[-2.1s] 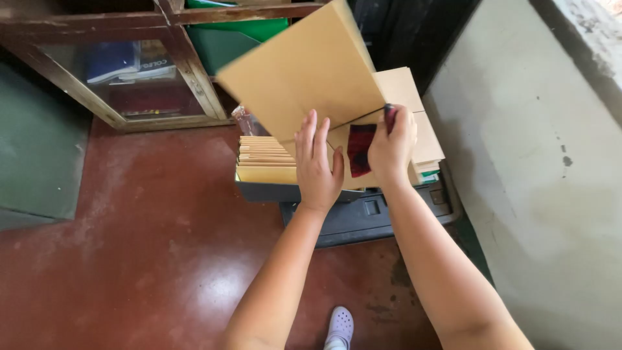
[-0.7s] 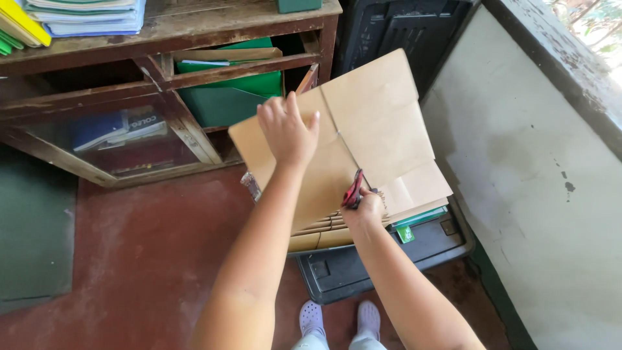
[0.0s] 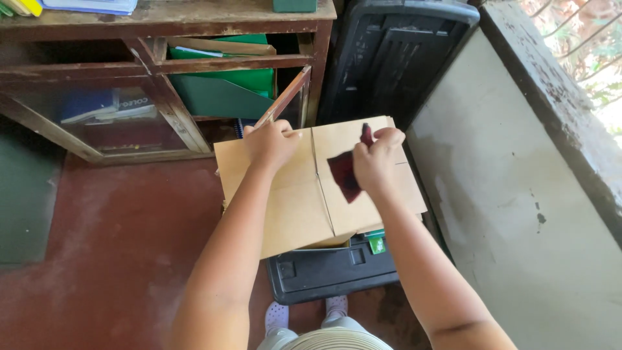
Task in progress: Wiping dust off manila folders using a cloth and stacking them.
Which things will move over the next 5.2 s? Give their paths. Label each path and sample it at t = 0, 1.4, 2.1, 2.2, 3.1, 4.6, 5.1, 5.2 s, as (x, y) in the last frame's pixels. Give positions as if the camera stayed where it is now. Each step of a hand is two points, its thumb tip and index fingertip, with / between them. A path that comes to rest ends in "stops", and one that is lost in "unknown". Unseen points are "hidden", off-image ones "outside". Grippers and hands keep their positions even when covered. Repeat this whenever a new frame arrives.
manila folder with black cord: (313, 187) (328, 190) (367, 187) (377, 189) (366, 170) (313, 132) (310, 96) (305, 101)
red and black cloth: (348, 170) (367, 121) (373, 126) (354, 124) (349, 144) (387, 141) (383, 128) (378, 131)
left hand: (293, 137)/(292, 142) (301, 140)/(301, 139) (262, 149)/(267, 154) (266, 151)/(270, 156) (262, 141)/(259, 140) (267, 143)/(262, 132) (299, 157)/(281, 165) (306, 151)/(288, 156)
right hand: (361, 146)/(377, 136) (368, 140)/(374, 118) (371, 124)/(373, 106) (354, 131)/(353, 112) (346, 156)/(362, 125) (395, 131)/(408, 122) (394, 117)/(407, 110) (389, 118)/(402, 111)

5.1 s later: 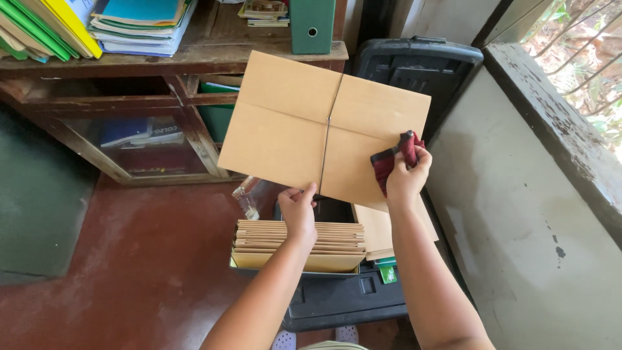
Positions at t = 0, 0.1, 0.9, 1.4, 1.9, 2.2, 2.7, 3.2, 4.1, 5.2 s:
manila folder with black cord: (327, 129) (322, 133) (311, 137) (326, 139) (338, 130) (341, 158) (313, 161) (314, 140) (314, 144) (325, 153)
red and black cloth: (393, 160) (388, 162) (374, 157) (326, 167) (329, 157) (370, 194) (379, 203) (368, 200) (355, 155) (422, 123)
left hand: (314, 184)/(297, 190) (320, 178)/(304, 182) (320, 191)/(316, 180) (330, 201)/(323, 192) (339, 211)/(340, 198) (342, 209)/(329, 185) (332, 188)/(334, 174) (328, 187)/(332, 200) (329, 198)/(326, 191) (332, 217)/(330, 203)
right hand: (403, 151)/(416, 144) (399, 151)/(411, 145) (372, 168)/(384, 144) (335, 190)/(315, 174) (310, 188)/(330, 142) (374, 161)/(380, 155) (388, 181)/(385, 184) (380, 178)/(375, 178) (339, 187)/(346, 157) (401, 135)/(422, 113)

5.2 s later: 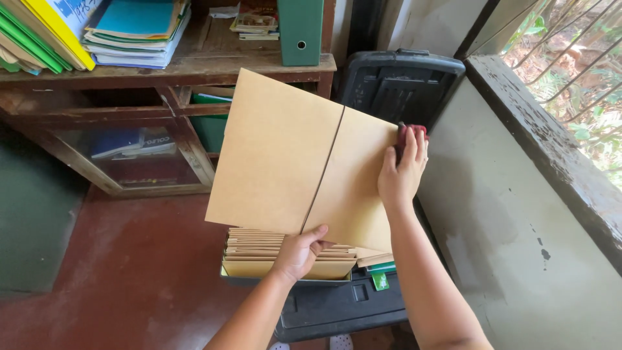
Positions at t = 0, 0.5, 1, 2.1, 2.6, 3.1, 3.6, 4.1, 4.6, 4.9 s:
manila folder with black cord: (316, 167) (331, 174) (340, 199) (354, 207) (354, 208) (349, 199) (334, 200) (327, 187) (346, 202) (353, 204)
red and black cloth: (408, 138) (391, 143) (388, 145) (311, 162) (325, 172) (348, 185) (389, 182) (347, 185) (329, 220) (365, 198)
left hand: (323, 230)/(321, 216) (331, 238)/(325, 221) (329, 250)/(328, 231) (302, 181)/(302, 179) (302, 188)/(296, 182) (291, 188)/(290, 184) (280, 189)/(280, 186) (340, 184)/(336, 176) (301, 199)/(299, 190) (306, 203)/(300, 197)
right hand: (389, 150)/(408, 129) (374, 158)/(390, 135) (378, 149)/(392, 130) (316, 183)/(304, 159) (322, 192)/(322, 165) (341, 204)/(346, 178) (376, 180)/(394, 165) (346, 195)/(348, 187) (325, 222)/(324, 201) (363, 203)/(376, 188)

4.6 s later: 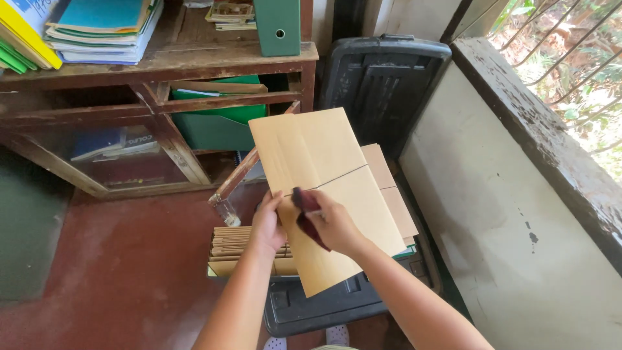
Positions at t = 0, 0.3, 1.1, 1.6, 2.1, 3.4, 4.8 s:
manila folder with black cord: (328, 192) (333, 194) (343, 188) (357, 185) (367, 190) stops
red and black cloth: (307, 212) (345, 187) (377, 188) (396, 187) (395, 187) (385, 197) (339, 261)
left hand: (281, 192)/(278, 183) (286, 195)/(281, 190) (302, 196)/(288, 184) (336, 206)/(321, 186) (367, 207)/(354, 189) (379, 207)/(369, 191) (294, 284)/(289, 254)
right hand: (304, 215)/(301, 193) (343, 192)/(356, 177) (374, 191)/(385, 177) (395, 187)/(402, 175) (396, 194)/(398, 182) (395, 203)/(381, 184) (357, 279)/(340, 242)

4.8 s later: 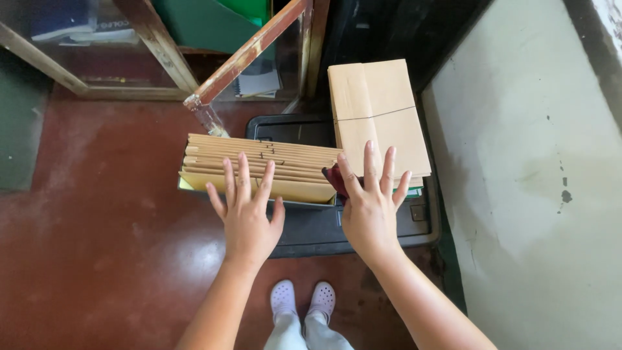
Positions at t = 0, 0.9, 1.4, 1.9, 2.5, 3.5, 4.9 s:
manila folder with black cord: (264, 185) (264, 185) (250, 188) (251, 194) (241, 188) (294, 136) (254, 153)
red and black cloth: (335, 179) (262, 205) (250, 208) (248, 207) (263, 183) (303, 194) (260, 165)
left hand: (278, 198)/(274, 162) (241, 202)/(245, 180) (239, 197)/(240, 181) (234, 195)/(240, 183) (225, 177)/(229, 168) (287, 171)/(292, 169) (242, 178)/(240, 156)
right hand: (354, 202)/(339, 155) (278, 222)/(267, 188) (262, 226)/(255, 190) (261, 227)/(254, 189) (275, 202)/(268, 172) (312, 197)/(300, 175) (247, 182)/(249, 158)

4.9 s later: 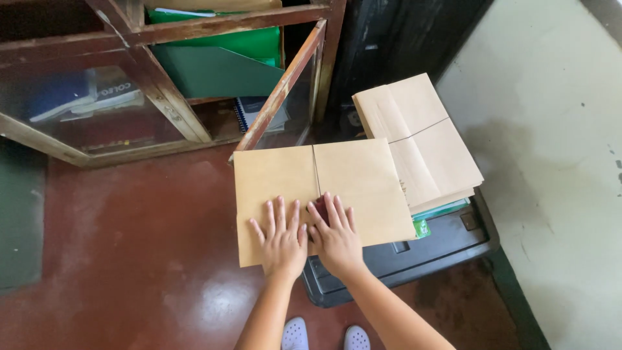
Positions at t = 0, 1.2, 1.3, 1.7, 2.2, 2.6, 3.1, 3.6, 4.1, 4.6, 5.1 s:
manila folder with black cord: (322, 199) (326, 233) (326, 233) (326, 233) (326, 233) (326, 233) (326, 233) (326, 233) (326, 233) (326, 233) (345, 230)
red and black cloth: (321, 208) (367, 223) (379, 210) (358, 210) (330, 214) (328, 203) hidden hidden hidden (375, 224) (340, 227)
left hand: (303, 227)/(296, 202) (305, 248)/(302, 229) (301, 232)/(297, 232) (303, 224)/(294, 200) (296, 220)/(292, 196) (282, 213)/(257, 197) (258, 221)/(235, 201) (293, 226)/(279, 198) (298, 223)/(284, 199) (293, 219)/(284, 201) (259, 225)/(241, 213)
right hand: (310, 229)/(308, 203) (358, 226)/(370, 205) (377, 211)/(392, 195) (349, 215)/(350, 191) (320, 225)/(316, 196) (323, 213)/(318, 191) (259, 221)/(259, 188) (287, 237)/(277, 213) (384, 190)/(391, 173) (370, 234)/(375, 214) (327, 243)/(334, 216)

